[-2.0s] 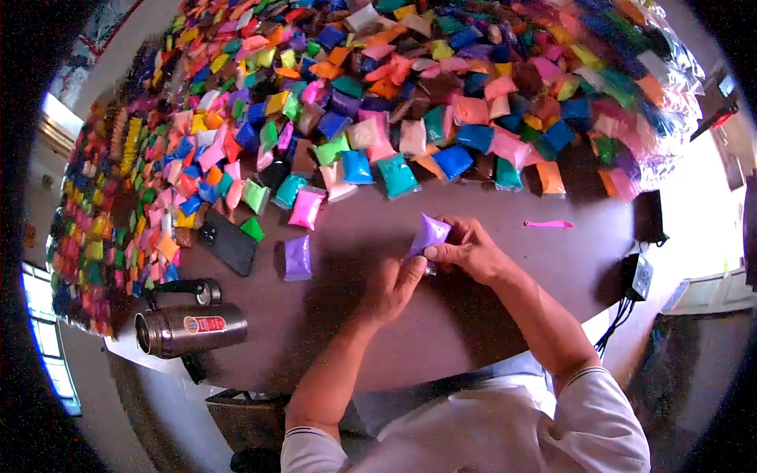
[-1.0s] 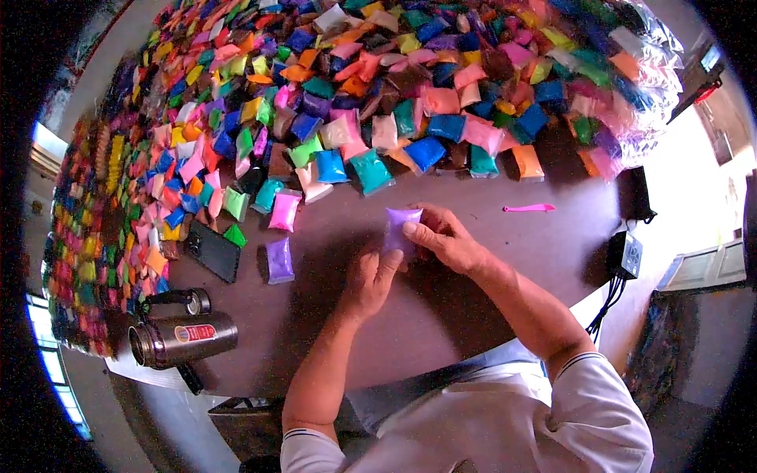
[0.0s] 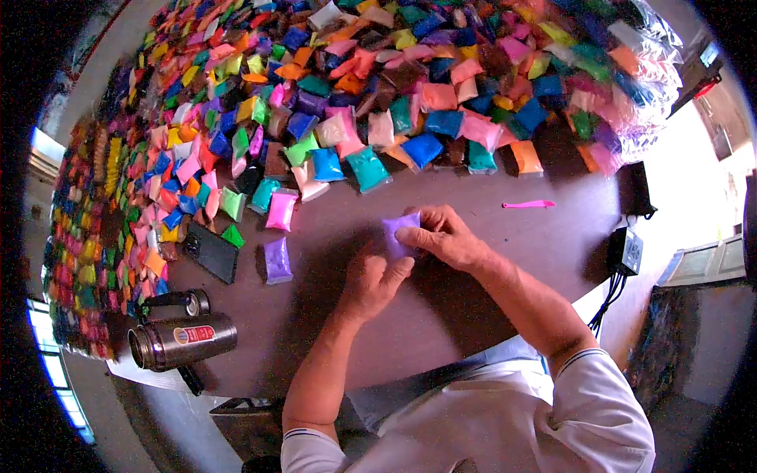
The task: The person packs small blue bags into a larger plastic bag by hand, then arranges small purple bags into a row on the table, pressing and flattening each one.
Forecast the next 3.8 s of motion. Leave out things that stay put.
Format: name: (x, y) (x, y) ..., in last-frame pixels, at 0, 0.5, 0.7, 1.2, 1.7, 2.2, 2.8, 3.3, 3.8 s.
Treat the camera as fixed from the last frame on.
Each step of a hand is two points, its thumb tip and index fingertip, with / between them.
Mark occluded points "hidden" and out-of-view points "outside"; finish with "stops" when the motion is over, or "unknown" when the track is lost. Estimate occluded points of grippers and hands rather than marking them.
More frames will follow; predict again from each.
small purple bag: (401, 234) (400, 232) (403, 239) (400, 237) (400, 235) (404, 226) (405, 229) (408, 233) (420, 206)
left hand: (409, 256)/(403, 258) (406, 255)/(403, 251) (412, 263)/(404, 251) (410, 259)/(404, 248) (407, 255)/(403, 251) (406, 253)/(401, 249) (397, 249)/(396, 240) (408, 253)/(396, 259) (404, 255)/(396, 260)
right hand: (402, 233)/(399, 239) (399, 236)/(398, 236) (400, 241)/(399, 241) (401, 235)/(401, 244) (404, 229)/(398, 225) (391, 245)/(413, 215) (409, 238)/(391, 205) (405, 238)/(399, 222) (419, 204)/(417, 202)

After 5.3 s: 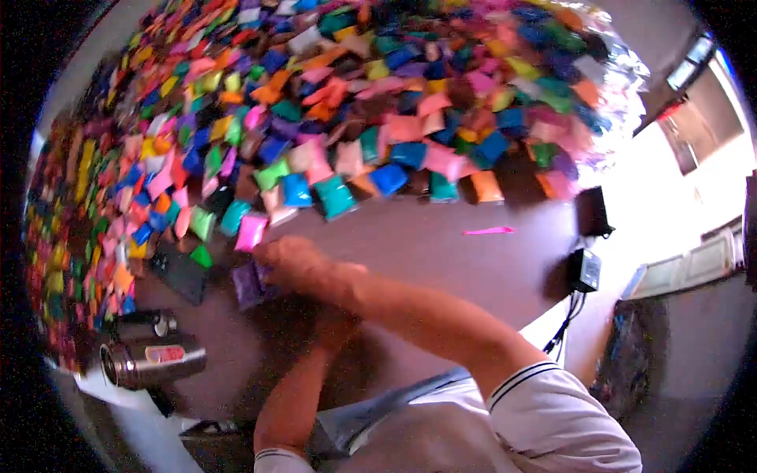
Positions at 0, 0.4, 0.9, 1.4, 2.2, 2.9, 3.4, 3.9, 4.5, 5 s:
small purple bag: hidden hidden hidden hidden hidden hidden hidden (356, 218) (363, 252) (369, 244)
left hand: (372, 289)/(368, 275) (369, 286)/(365, 279) (379, 281)/(370, 283) (378, 280)/(370, 281) (377, 284)/(368, 283) (375, 289)/(367, 294) (368, 281)/(360, 278) (353, 270)/(354, 275) (364, 275)/(360, 275) (354, 270)/(361, 284)
right hand: (269, 276)/(261, 257) (303, 251)/(301, 239) (516, 143)/(517, 134) (515, 131)/(519, 124) (517, 141)/(520, 138) (317, 160)/(318, 156) (284, 135)/(289, 120) (362, 226)/(354, 217) (363, 255)/(357, 247) (370, 255)/(363, 248)

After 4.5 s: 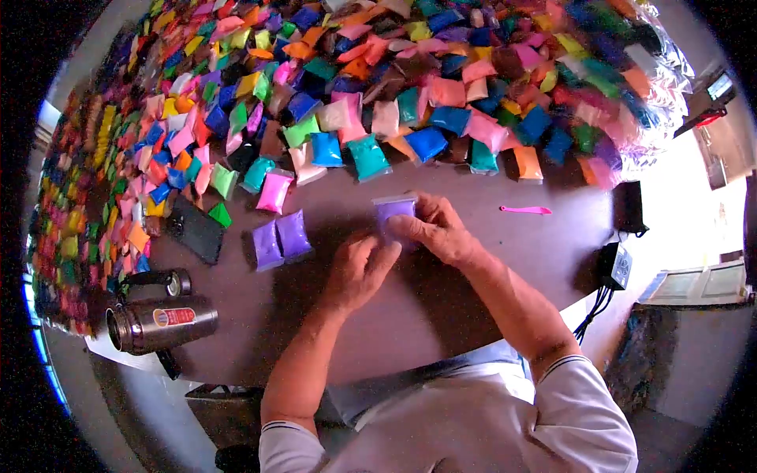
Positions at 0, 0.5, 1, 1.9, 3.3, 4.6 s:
small purple bag: (395, 219) (402, 211) (383, 216) (395, 219) (403, 221) (320, 227)
left hand: (394, 244)/(389, 244) (384, 238)/(389, 253) (374, 231)/(380, 234) (389, 236)/(388, 232) (391, 242)/(386, 257) (410, 266)/(409, 235)
right hand: (395, 222)/(388, 213) (403, 223)/(395, 214) (403, 233)/(384, 189) (392, 221)/(392, 230) (398, 213)/(398, 226) (327, 225)/(331, 219)

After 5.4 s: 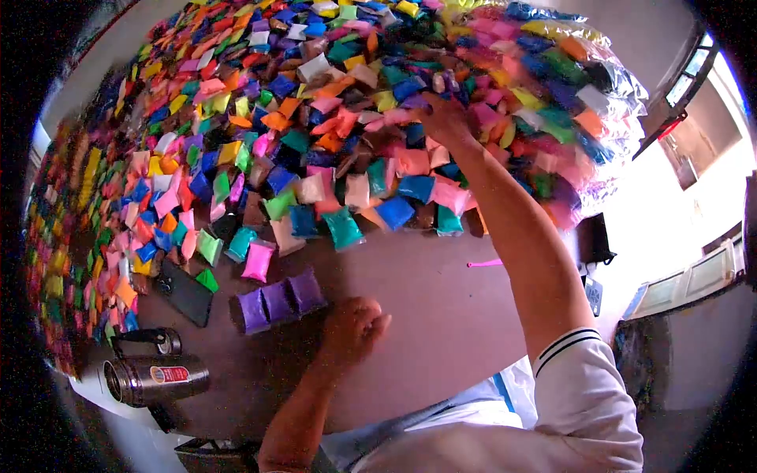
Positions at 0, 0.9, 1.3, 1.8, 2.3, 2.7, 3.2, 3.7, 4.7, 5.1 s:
small purple bag: (416, 104) (382, 297) (387, 300) (383, 292) (382, 292) (381, 290) (388, 307) (381, 294) stops
right hand: (415, 110)/(419, 92) (383, 299)/(377, 289) (383, 299)/(379, 297) (382, 294)/(380, 301) (379, 304)/(378, 309) (389, 285)/(382, 293) (400, 315)/(379, 298) (380, 301)/(382, 290) (381, 305)/(384, 308) (385, 295)/(378, 295)

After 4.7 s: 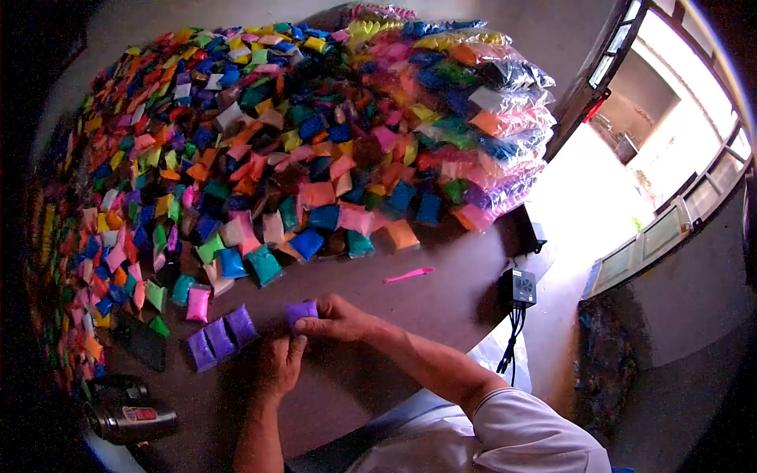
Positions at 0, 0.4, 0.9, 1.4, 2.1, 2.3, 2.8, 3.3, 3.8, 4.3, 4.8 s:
small purple bag: (302, 316) (302, 318) (315, 290) (272, 301) (257, 309) (255, 318) (250, 328) stops
left hand: (302, 336)/(298, 338) (305, 337)/(303, 348) (307, 337)/(302, 344) (313, 343)/(305, 345) (318, 349)/(310, 353) (320, 351)/(317, 338) (324, 351)/(310, 323) (325, 351)/(315, 350) stops
right hand: (300, 327)/(308, 330) (302, 318)/(299, 319) (311, 292)/(307, 292) (267, 301)/(266, 287) (257, 322)/(247, 298) (253, 329)/(244, 305) (249, 327)/(242, 312) (347, 133)/(351, 130) (360, 114)/(370, 109) (360, 114)/(366, 112) (359, 116)/(364, 110)

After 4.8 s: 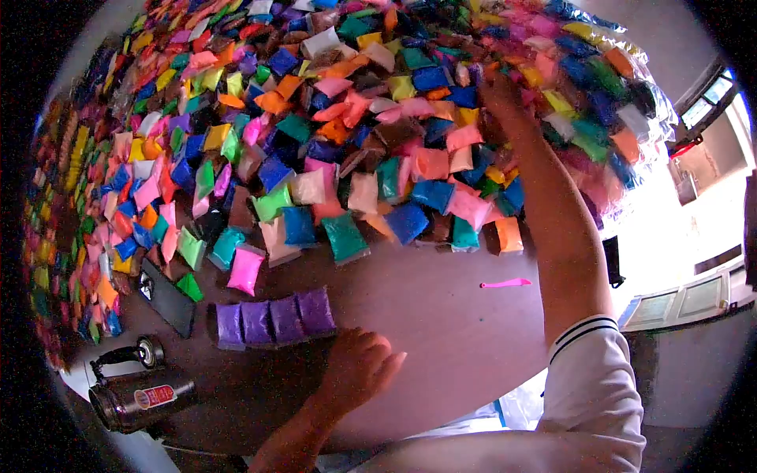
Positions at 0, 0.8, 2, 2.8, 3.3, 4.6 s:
small purple bag: hidden hidden (440, 286) (410, 327) (398, 337) (418, 335)
small purple bag: hidden hidden (474, 284) (445, 292) stops
left hand: (399, 359)/(387, 357) (400, 360)/(387, 358) (402, 353)/(388, 356) (403, 365)/(388, 360) (385, 345)/(378, 350) (366, 340)/(374, 351)
right hand: (481, 82)/(485, 76) (496, 88)/(499, 91) (492, 305)/(490, 300) (414, 331)/(419, 312) (393, 339)/(386, 330) (429, 341)/(406, 331)

